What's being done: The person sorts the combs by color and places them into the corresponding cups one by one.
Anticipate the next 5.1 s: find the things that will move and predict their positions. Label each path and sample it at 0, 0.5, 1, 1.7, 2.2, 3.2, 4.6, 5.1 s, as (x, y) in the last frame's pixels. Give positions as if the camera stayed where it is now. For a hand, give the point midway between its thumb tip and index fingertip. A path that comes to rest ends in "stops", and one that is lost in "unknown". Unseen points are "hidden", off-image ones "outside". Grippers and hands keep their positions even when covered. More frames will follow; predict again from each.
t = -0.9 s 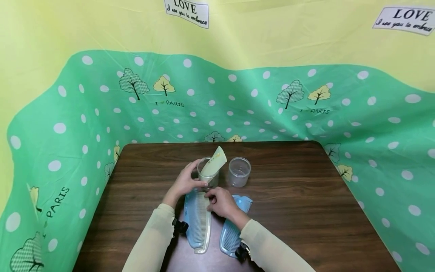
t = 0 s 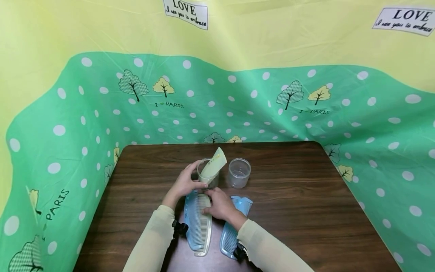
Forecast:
pale green comb: (205, 224) (206, 226) (206, 228) (207, 232) (210, 230) (209, 226) (217, 205) (220, 198)
right hand: (209, 204) (210, 205) (208, 206) (211, 209) (211, 206) (215, 198) (231, 183) (236, 176)

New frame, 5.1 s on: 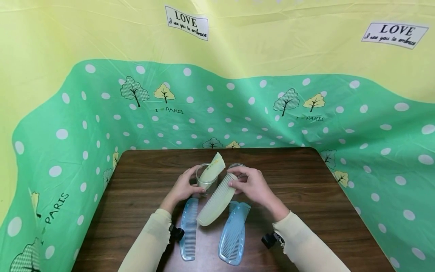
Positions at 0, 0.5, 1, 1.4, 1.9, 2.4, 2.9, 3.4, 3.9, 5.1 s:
pale green comb: (218, 201) (221, 192) (222, 182) (223, 174) (222, 169) (217, 168) (215, 170) stops
right hand: (234, 179) (240, 172) (245, 167) (247, 162) (247, 156) (239, 155) (233, 155) (229, 154) (226, 155) (231, 163)

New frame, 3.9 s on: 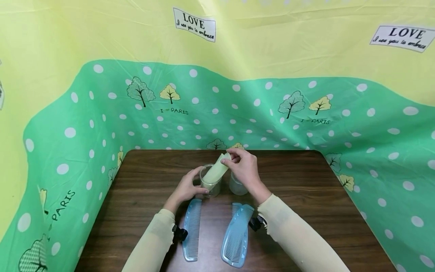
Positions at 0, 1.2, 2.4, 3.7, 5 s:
right hand: (230, 156) (236, 165) (251, 189) (256, 202) (253, 209)

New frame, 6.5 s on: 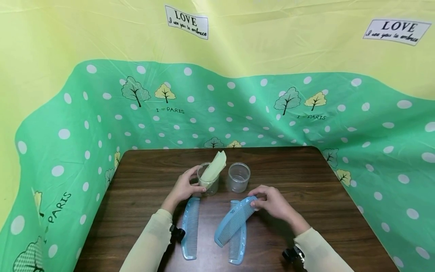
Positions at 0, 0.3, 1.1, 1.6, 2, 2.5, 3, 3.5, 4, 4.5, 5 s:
blue comb: (234, 219) (234, 217) (240, 207) (247, 198) (251, 188) (255, 178) (259, 170) (259, 167) (253, 167) (249, 167) (246, 167)
right hand: (257, 201) (257, 200) (263, 192) (272, 185) (279, 178) (285, 170) (290, 162) (289, 159) (280, 158) (273, 155) (266, 155)

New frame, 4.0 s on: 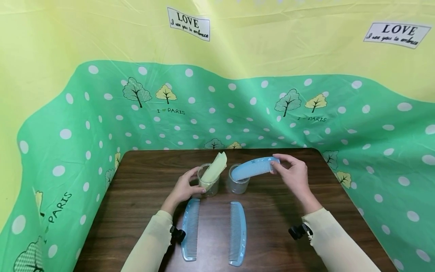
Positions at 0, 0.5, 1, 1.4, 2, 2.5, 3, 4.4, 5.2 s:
right hand: (280, 159) (273, 156) (267, 156) (263, 158) (264, 161) (264, 165) (267, 170) (250, 194) (243, 203)

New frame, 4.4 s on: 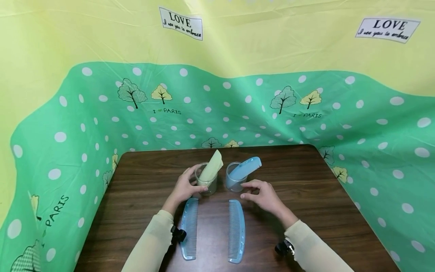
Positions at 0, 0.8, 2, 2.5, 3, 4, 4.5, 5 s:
right hand: (247, 192) (241, 201) (238, 205) (239, 208) (242, 211) (246, 214) stops

